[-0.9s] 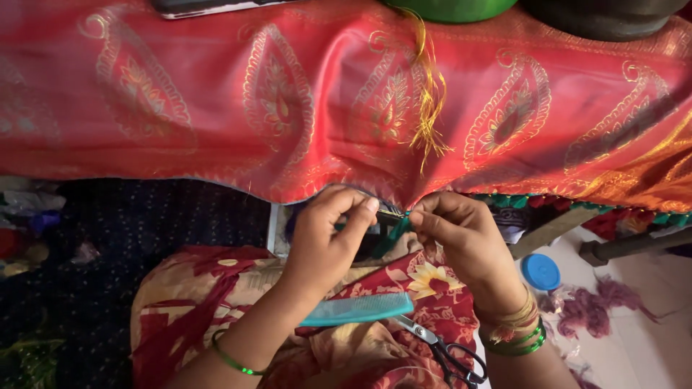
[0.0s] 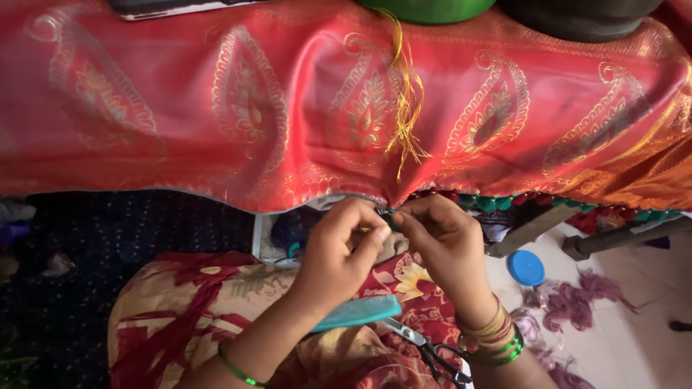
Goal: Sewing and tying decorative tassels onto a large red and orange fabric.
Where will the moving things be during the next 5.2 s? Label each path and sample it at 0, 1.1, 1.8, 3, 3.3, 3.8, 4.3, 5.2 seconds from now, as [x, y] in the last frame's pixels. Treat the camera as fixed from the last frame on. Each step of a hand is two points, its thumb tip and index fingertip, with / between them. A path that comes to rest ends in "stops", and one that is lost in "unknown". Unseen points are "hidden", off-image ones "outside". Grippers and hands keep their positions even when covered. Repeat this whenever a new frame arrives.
green thread tassel: [389, 220] [381, 242] [393, 226] [387, 233] [382, 237] [399, 247] [391, 224] [398, 212]
short gold thread strand: hidden hidden hidden [399, 229] [397, 224] [396, 224] [407, 217] [390, 216]
left hand: [385, 229]/[379, 225] [379, 226]/[375, 227] [381, 246]/[382, 242] [372, 242]/[383, 219] [381, 226]/[371, 222] [364, 209]/[356, 208] [378, 220]/[391, 204] [372, 211]/[367, 214]
right hand: [399, 218]/[402, 217] [394, 229]/[384, 216] [414, 212]/[412, 208] [413, 245]/[410, 237] [421, 236]/[414, 224] [440, 242]/[417, 226] [431, 219]/[420, 210] [417, 227]/[408, 217]

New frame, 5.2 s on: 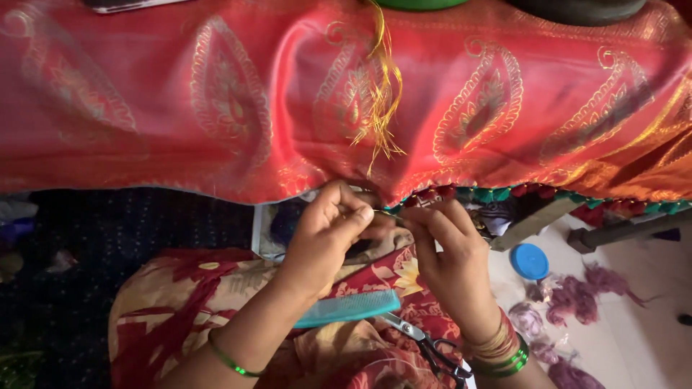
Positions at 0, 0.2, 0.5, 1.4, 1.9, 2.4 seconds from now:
green thread tassel: [393, 211] [393, 211] hidden hidden [388, 236] [390, 203]
short gold thread strand: [387, 214] [395, 226] hidden hidden [395, 225] hidden
left hand: [369, 209]/[363, 212] [388, 225]/[387, 223] [384, 226]/[381, 223] [384, 231]/[380, 228] [372, 214]/[378, 210] [379, 225]/[375, 226]
right hand: [414, 226]/[405, 215] [403, 237]/[402, 224] [408, 217]/[402, 198] [401, 245]/[399, 222] [418, 224]/[423, 221] [402, 252]/[397, 247]

